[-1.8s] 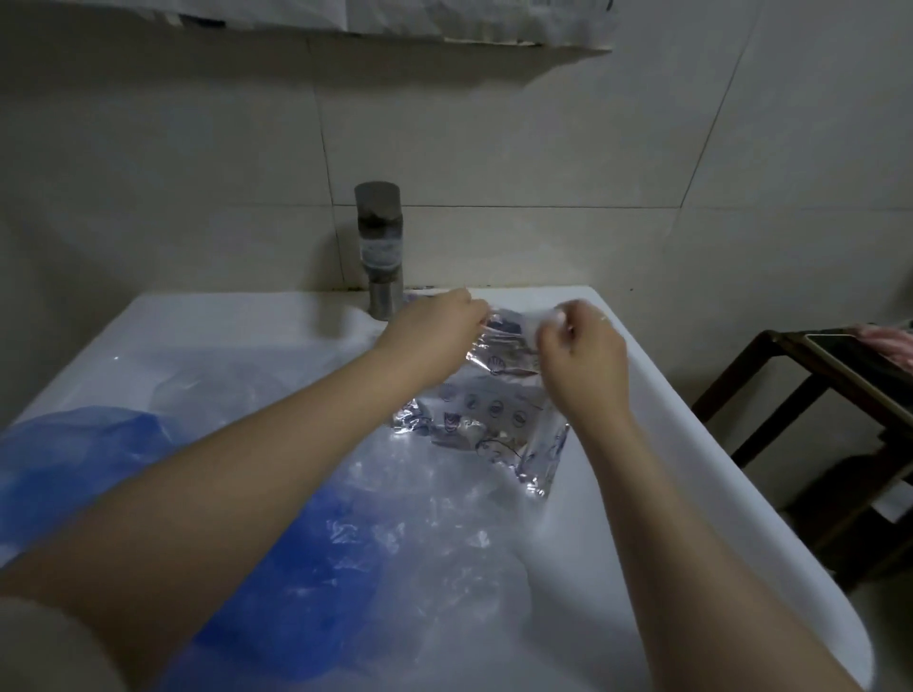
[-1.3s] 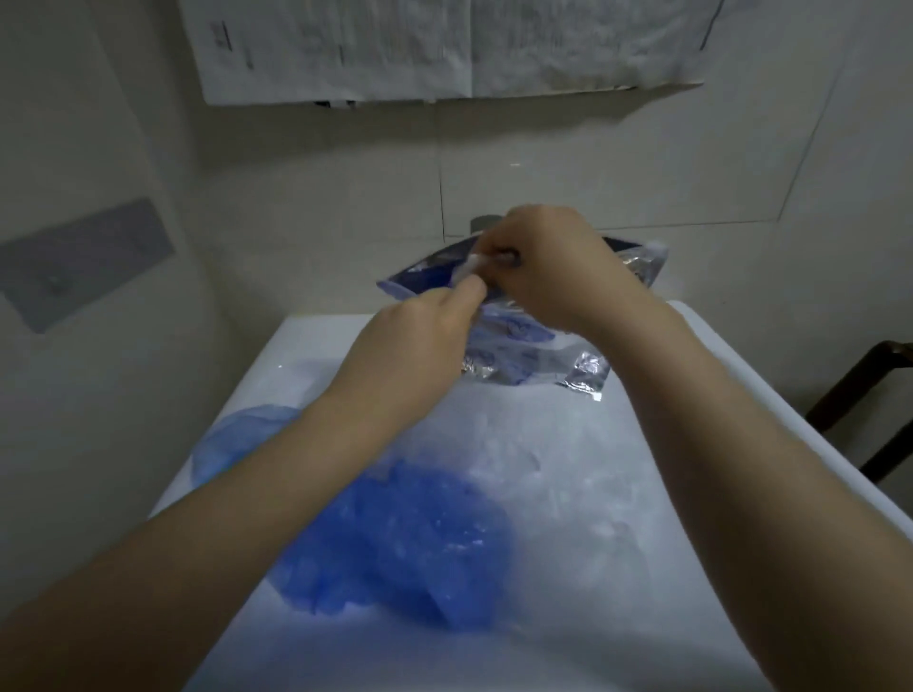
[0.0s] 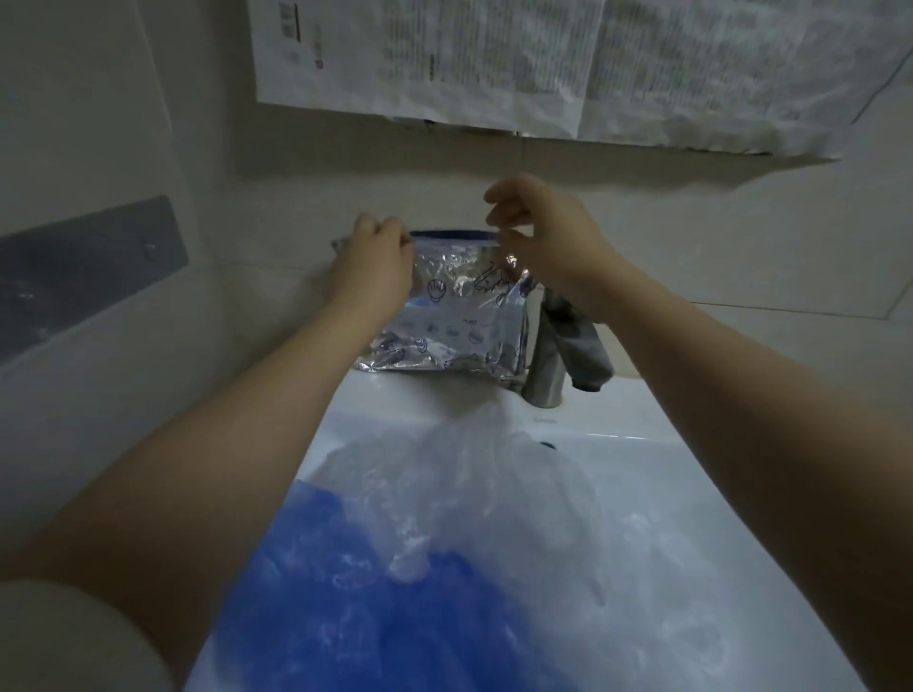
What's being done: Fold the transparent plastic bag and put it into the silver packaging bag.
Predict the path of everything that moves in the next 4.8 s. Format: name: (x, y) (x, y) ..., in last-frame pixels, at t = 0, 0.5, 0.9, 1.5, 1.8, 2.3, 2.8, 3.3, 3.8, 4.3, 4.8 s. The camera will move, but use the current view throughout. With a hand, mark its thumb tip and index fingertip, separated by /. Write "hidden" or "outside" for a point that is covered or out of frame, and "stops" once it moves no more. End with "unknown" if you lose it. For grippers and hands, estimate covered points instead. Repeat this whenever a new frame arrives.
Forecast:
silver packaging bag: (442, 307) (454, 313) (452, 323) stops
transparent plastic bag: hidden (484, 478) (580, 481) (572, 505) (595, 496) (603, 502) (627, 497) (614, 503) (610, 493) (598, 509) (622, 488)
left hand: (403, 239)/(401, 234) (459, 327)/(466, 285) (617, 471)/(571, 385) (523, 445)/(543, 467) (554, 427)/(586, 461) (553, 470)/(560, 457) (579, 506)/(582, 450) (614, 537)/(620, 432) (547, 470)/(558, 471) (529, 476)/(506, 483) (518, 433)/(505, 458)
right hand: (501, 229)/(486, 197) (542, 513)/(576, 470) (635, 463)/(631, 478) (680, 479)/(683, 434) (654, 513)/(625, 482) (672, 510)/(661, 479) (732, 505)/(687, 467) (674, 524)/(643, 497) (713, 523)/(691, 485) (690, 533)/(695, 565) (742, 462)/(730, 469)

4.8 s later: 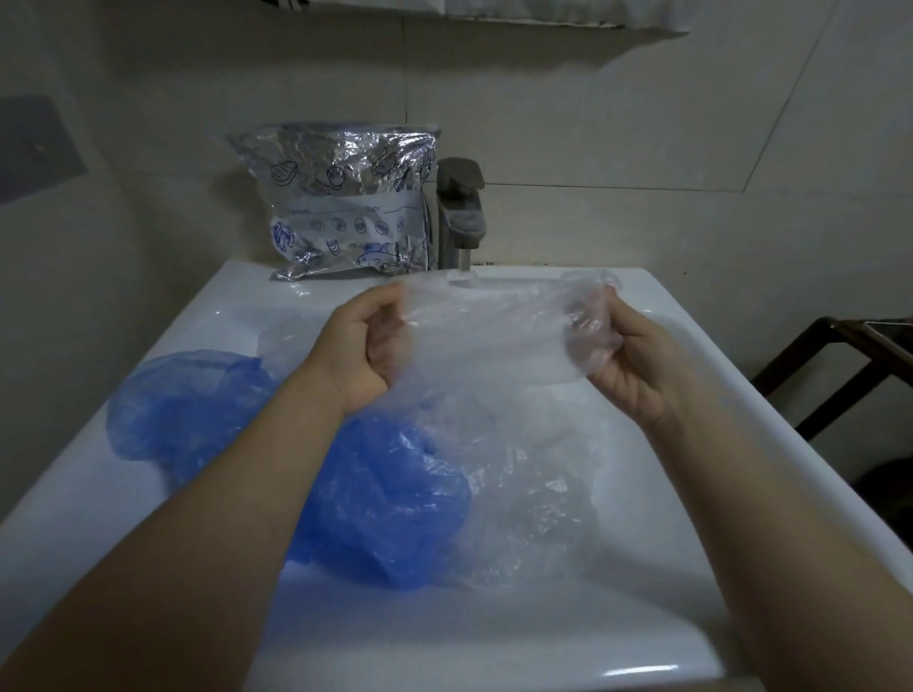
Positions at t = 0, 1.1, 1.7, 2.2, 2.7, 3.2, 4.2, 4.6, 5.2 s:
transparent plastic bag: (499, 328) (533, 272) (470, 277) (496, 279) (494, 262) (503, 232) (514, 371) (504, 376) (507, 376)
left hand: (405, 285)/(393, 305) (445, 254)/(490, 296) (422, 281)/(450, 294) (487, 337)/(488, 340) (458, 326)/(474, 328) (464, 297)/(479, 288) (427, 314)/(448, 333) (468, 337)/(457, 324) (462, 334)/(466, 329)
right hand: (581, 285)/(569, 289) (472, 395)/(438, 354) (527, 311)/(568, 284) (525, 326)/(516, 331) (536, 314)/(537, 314) (562, 286)/(544, 296) (586, 303)/(561, 349) (538, 340)/(563, 339) (540, 329)/(548, 336)

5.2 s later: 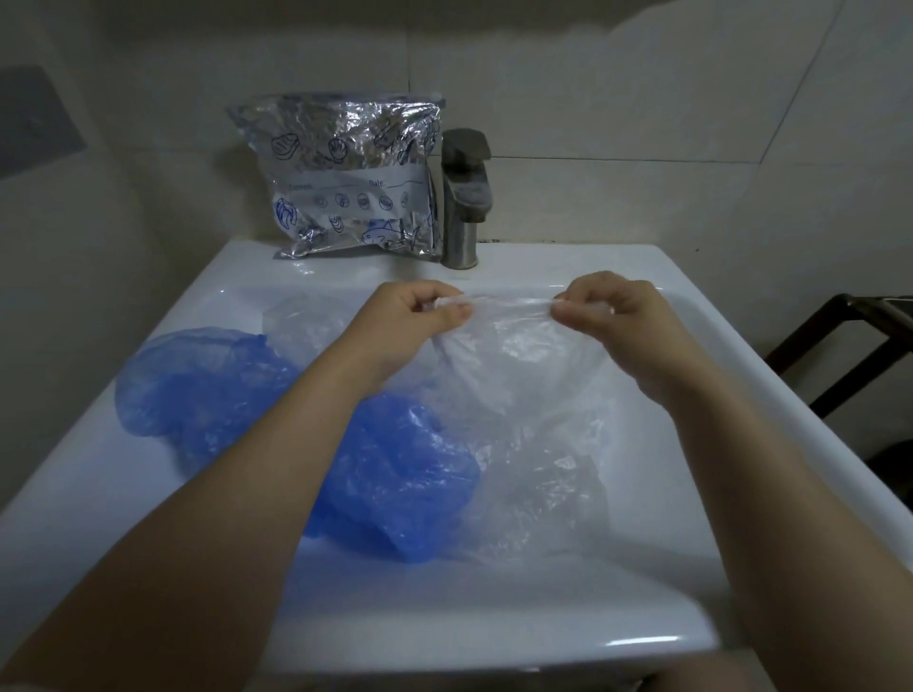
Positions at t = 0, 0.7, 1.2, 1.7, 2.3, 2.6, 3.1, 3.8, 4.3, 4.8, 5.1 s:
transparent plastic bag: (514, 352) (513, 343) (516, 347) (517, 338) (522, 330) (530, 326) (539, 318) (538, 317) (531, 310) (533, 298) (528, 304)
left hand: (468, 310)/(472, 305) (485, 314)/(479, 292) (476, 316)/(475, 318) (468, 287)/(493, 291) (489, 311)/(493, 312) (479, 305)/(495, 298) (502, 306)/(508, 282) (496, 304)/(507, 308) (502, 266)/(478, 305) (500, 307)/(509, 267) (497, 300)/(507, 264)
right hand: (548, 304)/(556, 312) (533, 315)/(535, 310) (552, 312)/(543, 313) (581, 323)/(557, 314) (554, 299)/(551, 311) (570, 313)/(560, 309) (567, 294)/(579, 304) (570, 293)/(581, 304) (571, 287)/(574, 277) (596, 285)/(585, 268) (557, 299)/(556, 275)

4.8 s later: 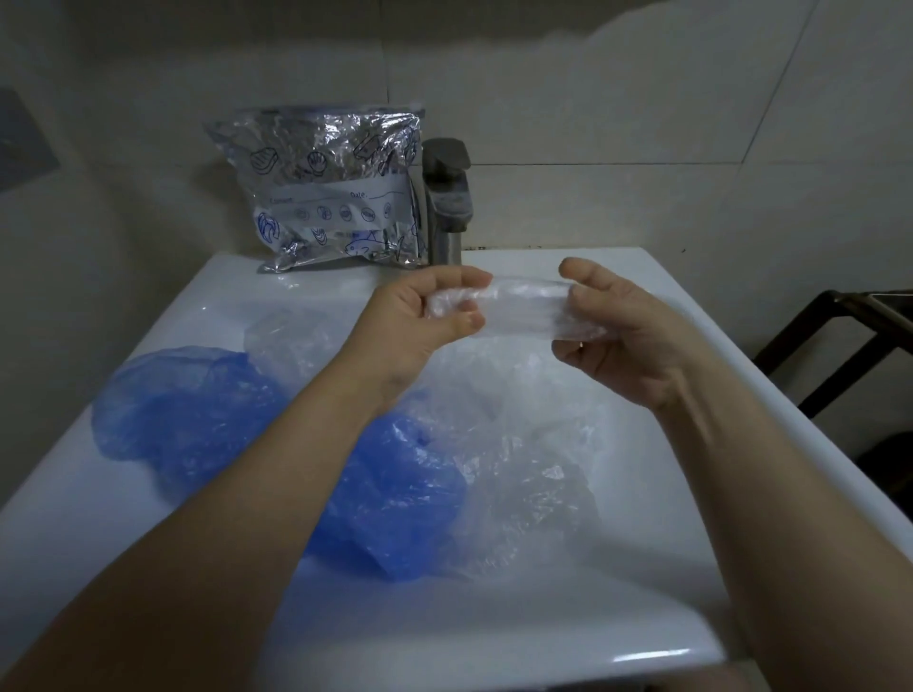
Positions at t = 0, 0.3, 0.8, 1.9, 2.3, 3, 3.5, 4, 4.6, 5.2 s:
transparent plastic bag: (514, 308) (510, 313) (504, 320) (489, 319) (495, 354) (438, 297) (452, 302) (448, 297) (452, 293) (463, 298)
left hand: (482, 318)/(489, 277) (479, 311)/(487, 274) (463, 308)/(472, 308) (472, 329)/(478, 312) (456, 347)/(462, 357) (480, 310)/(495, 323) (464, 323)/(484, 329) (478, 323)/(491, 322) (478, 325)/(495, 335) (477, 333)/(492, 323)
right hand: (575, 295)/(564, 277) (540, 307)/(538, 284) (531, 317)/(539, 323) (520, 316)/(519, 313) (531, 346)/(548, 365) (478, 328)/(482, 368) (466, 378)/(460, 395) (480, 332)/(464, 350) (471, 338)/(477, 332) (474, 359)/(473, 343)

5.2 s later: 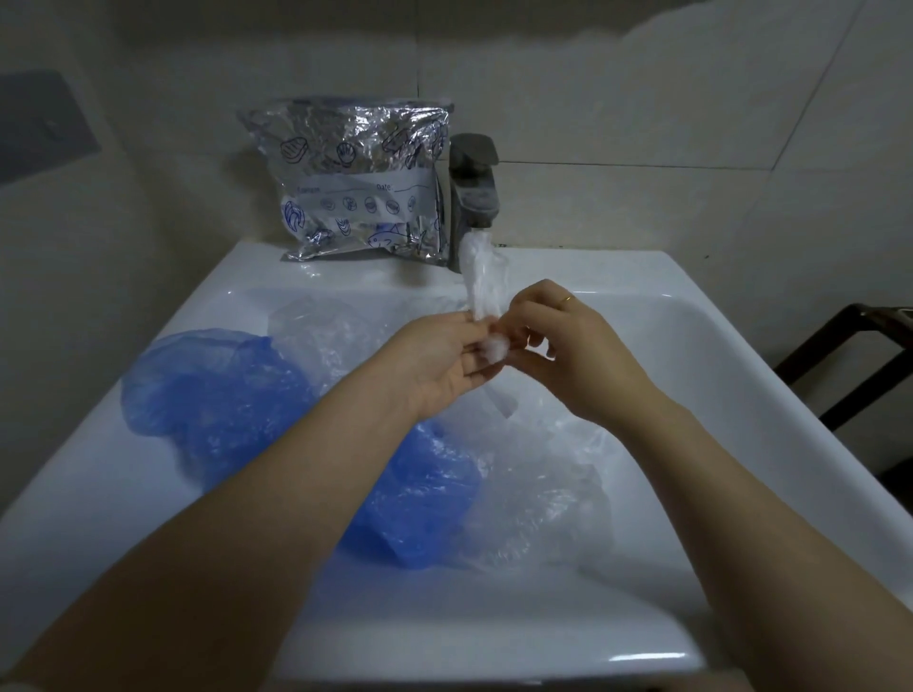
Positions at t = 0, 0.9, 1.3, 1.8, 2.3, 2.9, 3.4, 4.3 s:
transparent plastic bag: (485, 293) (531, 339) (506, 339) (521, 335) (497, 337) (487, 270) (399, 123) hidden
left hand: (498, 329)/(513, 319) (525, 349)/(528, 355) (516, 349)/(527, 336) (510, 334)/(512, 351) (488, 333)/(499, 329) (473, 259)/(479, 263) (373, 129)/(377, 102) (339, 111)/(350, 121)
right hand: (493, 354)/(493, 338) (527, 318)/(521, 318) (487, 373)/(492, 333) (509, 344)/(499, 333) (485, 355)/(486, 316) (495, 252)/(473, 254) (408, 110)/(403, 105) (341, 53)/(345, 71)

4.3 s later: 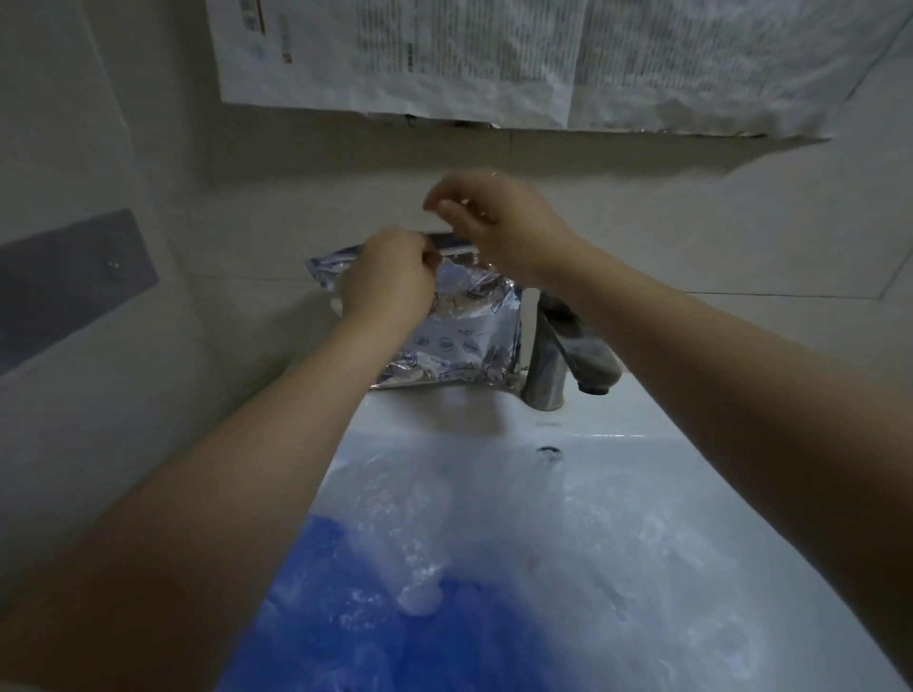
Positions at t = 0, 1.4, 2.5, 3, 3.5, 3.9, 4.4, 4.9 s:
silver packaging bag: (435, 314) (454, 344) stops
transparent plastic bag: hidden (621, 501) (592, 526) (626, 516) (650, 558) (660, 510) (695, 469) (657, 475)
left hand: (423, 248)/(430, 255) (547, 456)/(566, 484) (500, 476)/(526, 486) (516, 487)/(502, 511) (499, 484)/(493, 504) (570, 479)/(574, 434) (522, 476)/(533, 449) (591, 484)/(618, 516)
right hand: (440, 201)/(437, 214) (755, 462)/(735, 436) (649, 550)/(697, 569) (745, 481)/(723, 480) (805, 561)/(755, 559) (793, 476)/(729, 425) (860, 421)/(829, 404) (599, 627)/(566, 566)

